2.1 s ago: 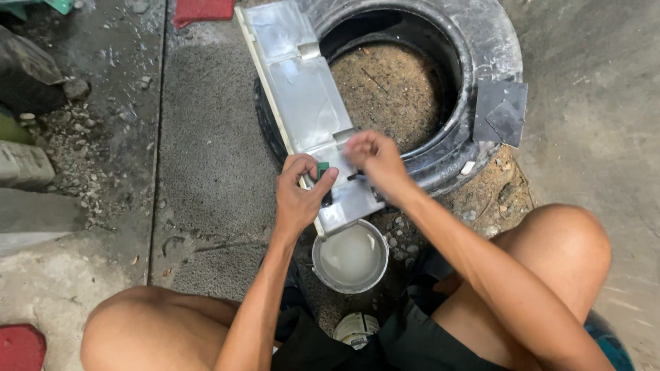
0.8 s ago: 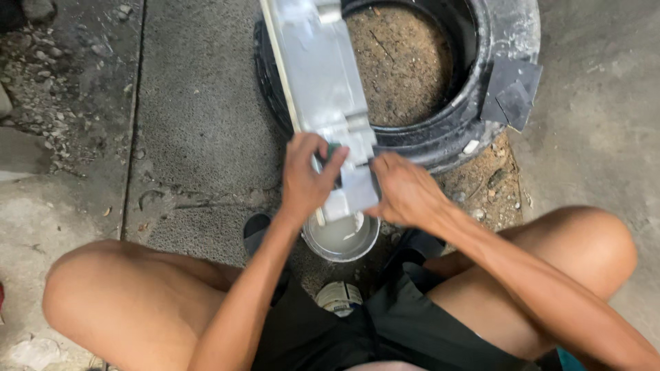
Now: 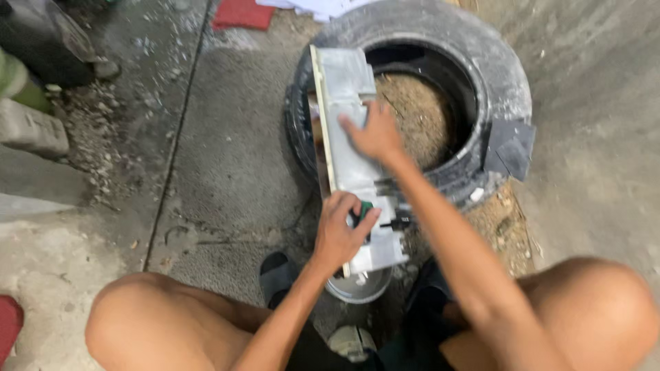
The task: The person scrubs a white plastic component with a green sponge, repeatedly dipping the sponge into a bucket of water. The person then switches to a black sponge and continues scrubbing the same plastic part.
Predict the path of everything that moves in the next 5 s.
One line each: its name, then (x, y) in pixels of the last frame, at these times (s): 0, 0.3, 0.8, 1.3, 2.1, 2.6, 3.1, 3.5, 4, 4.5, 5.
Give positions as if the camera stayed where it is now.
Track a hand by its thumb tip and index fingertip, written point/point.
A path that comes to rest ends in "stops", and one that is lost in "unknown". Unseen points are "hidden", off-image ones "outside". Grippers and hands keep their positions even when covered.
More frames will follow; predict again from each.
long white plastic component: (352, 160) (342, 168) (338, 172) (330, 169) (328, 175) (326, 174) (326, 176) (336, 171) (333, 173) (337, 168) (330, 170)
green sponge with black abrasive side: (362, 212) (361, 225) (363, 229) (311, 204) (315, 221) (307, 193) (309, 193) (323, 196) (319, 220) (287, 107) (315, 217)
left hand: (377, 210)/(353, 214) (375, 230)/(354, 229) (377, 233)/(357, 232) (327, 209)/(306, 203) (308, 235)/(312, 210) (301, 203)/(306, 188) (301, 202)/(308, 191) (329, 210)/(322, 193) (333, 219)/(317, 211) (299, 103)/(287, 104) (311, 227)/(317, 215)
right hand: (342, 118)/(368, 101) (322, 134)/(348, 112) (318, 132)/(343, 116) (314, 125)/(341, 112) (312, 138)/(337, 125) (311, 141)/(338, 126) (311, 143)/(340, 129) (321, 135)/(348, 125) (317, 139)/(345, 129) (321, 132)/(349, 122) (314, 136)/(342, 126)

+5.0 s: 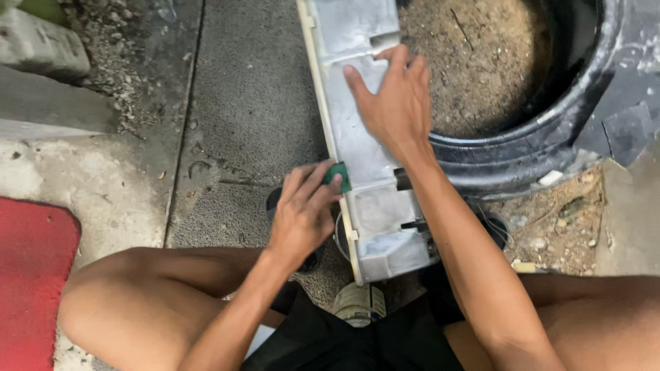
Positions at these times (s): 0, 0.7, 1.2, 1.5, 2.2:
green sponge with black abrasive side: (337, 178) (323, 120) (320, 100) (318, 26) (347, 177)
left hand: (331, 189)/(339, 177) (311, 137)/(321, 118) (319, 114)/(318, 99) (319, 34)/(314, 21) (340, 189)/(350, 180)

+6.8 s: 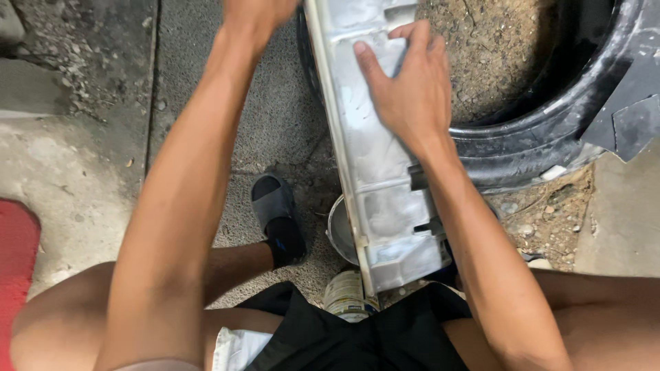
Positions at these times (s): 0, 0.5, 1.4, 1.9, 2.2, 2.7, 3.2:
long white plastic component: (371, 107) (356, 110) (346, 112) (350, 103) (344, 106) stops
green sponge with black abrasive side: hidden hidden (327, 164) (305, 44) (315, 124) (314, 130) (313, 134)
right hand: (359, 50)/(401, 36) (343, 54)/(388, 37) (330, 57)/(376, 37) (334, 46)/(380, 27) (331, 52)/(371, 29) (325, 46)/(378, 30) (323, 52)/(364, 42)

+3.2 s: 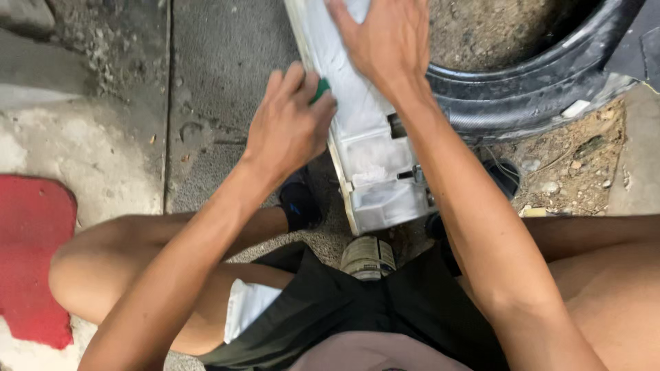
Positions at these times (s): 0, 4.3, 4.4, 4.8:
green sponge with black abrasive side: (320, 91) (321, 146) (334, 166) (322, 152)
left hand: (321, 129)/(321, 119) (321, 175)/(332, 156) (325, 176)/(334, 161) (322, 184)/(330, 166)

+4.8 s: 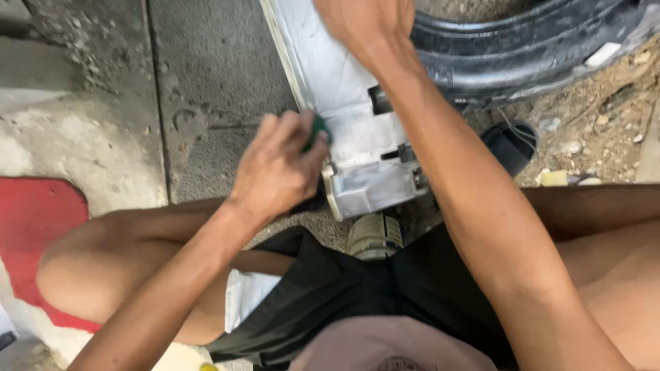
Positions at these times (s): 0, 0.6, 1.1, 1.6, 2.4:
green sponge with black abrasive side: (313, 130) (277, 53) (278, 14) (308, 14) outside
left hand: (317, 164)/(324, 143) (284, 65)/(265, 45) (279, 13)/outside outside (362, 20)/outside

